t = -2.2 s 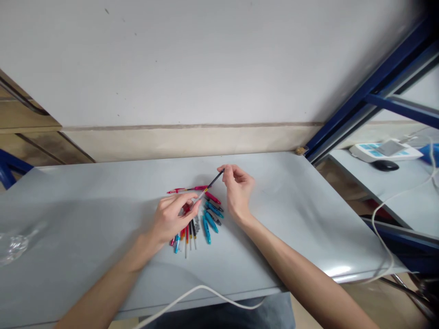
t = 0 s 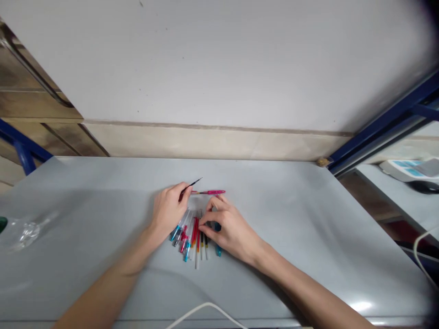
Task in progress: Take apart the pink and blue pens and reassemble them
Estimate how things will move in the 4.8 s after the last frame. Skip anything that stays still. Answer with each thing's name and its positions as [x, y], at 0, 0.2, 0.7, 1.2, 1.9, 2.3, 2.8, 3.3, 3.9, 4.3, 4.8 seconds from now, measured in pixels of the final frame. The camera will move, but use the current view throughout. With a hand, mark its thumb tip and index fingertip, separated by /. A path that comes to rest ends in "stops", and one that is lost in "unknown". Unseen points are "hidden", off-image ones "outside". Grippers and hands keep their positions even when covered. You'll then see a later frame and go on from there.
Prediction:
black ink refill: [191, 185] [190, 185] [193, 185] [194, 187] [198, 187] [206, 195] [206, 199] [208, 200] [179, 175] [196, 193] [198, 194]
clear pen barrel with pink end: [182, 195] [181, 195] [184, 195] [185, 197] [184, 198] hidden hidden hidden [168, 188] hidden hidden
left hand: [191, 188]/[191, 195] [191, 187]/[190, 195] [192, 189]/[193, 195] [194, 189]/[194, 196] [198, 191]/[195, 203] [206, 201]/[199, 215] [208, 202]/[200, 217] [209, 205]/[200, 218] [179, 180]/[180, 190] [191, 192]/[191, 202] [194, 195]/[197, 201]
right hand: [203, 225]/[200, 229] [209, 220]/[206, 220] [208, 223]/[208, 223] [207, 224]/[207, 223] [207, 223]/[209, 220] [210, 218]/[210, 217] [212, 214]/[211, 214] [214, 213]/[211, 213] [221, 191]/[221, 191] [222, 190]/[222, 190] [218, 194]/[218, 195]

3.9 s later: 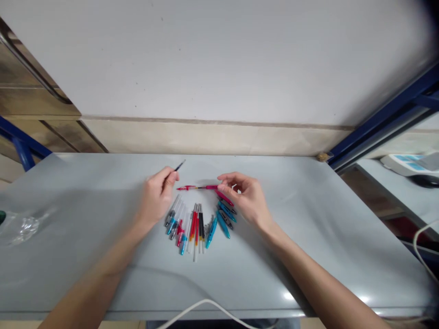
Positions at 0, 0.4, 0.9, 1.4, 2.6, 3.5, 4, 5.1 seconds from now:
black ink refill: [176, 169] [193, 187] [196, 189] [198, 189] stops
pink pen grip section: [225, 197] [225, 197] [225, 197] hidden hidden [217, 195] [223, 187] [224, 187]
left hand: [177, 174]/[177, 184] [189, 187]/[188, 196] [192, 190]/[195, 196] [194, 191]/[197, 194] [192, 188]/[194, 194] [194, 191]/[197, 195] [195, 191]/[197, 196] [196, 192]/[205, 184]
right hand: [218, 185]/[219, 185] [219, 183]/[220, 184] [216, 187]/[215, 189] [216, 189]/[214, 190] [206, 208]/[202, 209] [227, 196]/[228, 202] [226, 190]/[230, 195] [223, 181]/[222, 192]

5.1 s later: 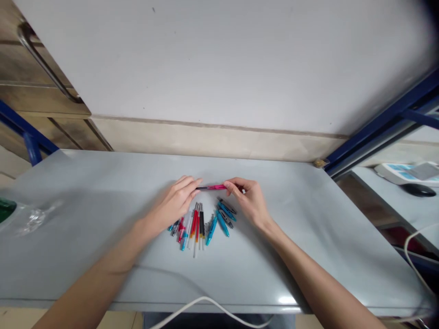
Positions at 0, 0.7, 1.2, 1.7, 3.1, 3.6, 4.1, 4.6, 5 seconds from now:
black ink refill: [202, 188] hidden hidden hidden hidden [212, 189] stops
pink pen grip section: [226, 186] [213, 193] [216, 190] [213, 183] [228, 200] [229, 190] [226, 192] [224, 193] [226, 190]
left hand: [198, 191]/[207, 184] [205, 195]/[208, 189] [204, 194]/[206, 190] [206, 187]/[208, 184] [209, 200]/[217, 198] [209, 195]/[204, 192] [207, 194]/[205, 192] [207, 195]/[205, 192] [203, 192]/[202, 188]
right hand: [224, 181]/[222, 191] [215, 193]/[212, 181] [213, 195]/[212, 191] [216, 185]/[217, 191] [229, 196]/[227, 199] [230, 193]/[228, 193] [230, 193]/[230, 198] [228, 194]/[230, 200] [230, 190]/[230, 196]

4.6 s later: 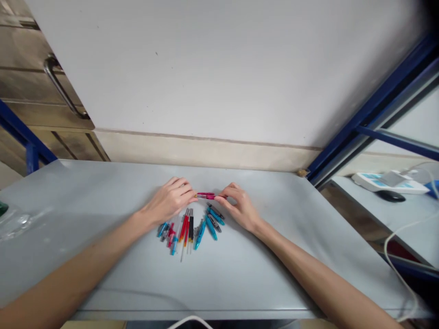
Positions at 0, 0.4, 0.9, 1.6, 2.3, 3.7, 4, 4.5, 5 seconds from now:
clear pen barrel with pink end: hidden [194, 193] [193, 192] [194, 195] [190, 196] [184, 196] stops
clear pen barrel with gray end: hidden hidden hidden hidden [164, 207] [164, 207] [164, 207] [156, 207] [156, 200]
left hand: [197, 199]/[196, 197] [194, 196]/[193, 193] [191, 194]/[196, 190] [190, 194]/[191, 194] [186, 194]/[187, 194] [180, 195]/[180, 196] [169, 194]/[163, 197] [158, 202]/[156, 200] [168, 191]/[160, 195]
right hand: [216, 197]/[219, 203] [218, 193]/[219, 200] [221, 190]/[219, 197] [219, 193]/[219, 195] [219, 196]/[215, 199] [219, 198]/[215, 201] [220, 198]/[214, 201] [220, 198]/[215, 200] [199, 210]/[196, 218]

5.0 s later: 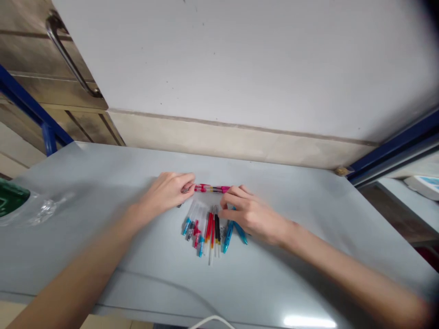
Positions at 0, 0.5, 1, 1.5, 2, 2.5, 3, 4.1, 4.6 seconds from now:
black ink refill: [219, 228] [217, 231] [220, 215] [237, 193] [236, 197] [231, 196] [229, 204] [205, 181] [210, 186]
clear pen barrel with gray end: [183, 200] [179, 199] [188, 186] [208, 194] [217, 200] [216, 201] hidden hidden hidden
left hand: [190, 185]/[182, 190] [191, 186]/[184, 191] [198, 186]/[200, 180] [212, 195]/[214, 195] [215, 198]/[218, 198] [217, 201]/[220, 201] [221, 205]/[223, 205] [201, 183]/[200, 189] [206, 187]/[204, 193]
right hand: [228, 211]/[223, 219] [219, 217]/[229, 226] [224, 199]/[230, 207] [253, 196]/[247, 198] [255, 195]/[248, 198] [254, 197]/[243, 196] [245, 204]/[238, 207] [229, 238]/[230, 239] [230, 217]/[231, 222]

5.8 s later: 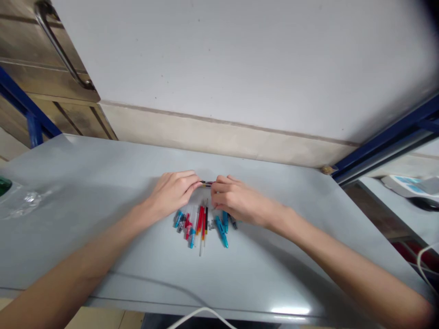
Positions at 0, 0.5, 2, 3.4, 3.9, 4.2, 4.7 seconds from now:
black ink refill: [204, 183] [210, 191] [216, 196] [210, 188] [210, 190] [215, 192] [217, 195]
clear pen barrel with gray end: hidden hidden hidden [205, 188] [205, 190] [209, 192] [213, 195]
gray pen grip section: hidden [233, 197] [242, 199] [235, 186] [232, 189] [227, 192] [226, 196]
left hand: [200, 182]/[199, 188] [206, 191]/[208, 194] [212, 196]/[215, 198] [203, 190]/[210, 190] [203, 191]/[210, 191] [208, 195]/[218, 191] [211, 197]/[230, 176]
right hand: [219, 202]/[221, 211] [234, 196]/[231, 197] [231, 199]/[229, 200] [242, 189]/[237, 188] [242, 189]/[235, 189] [237, 195]/[230, 192] [233, 198]/[228, 198]

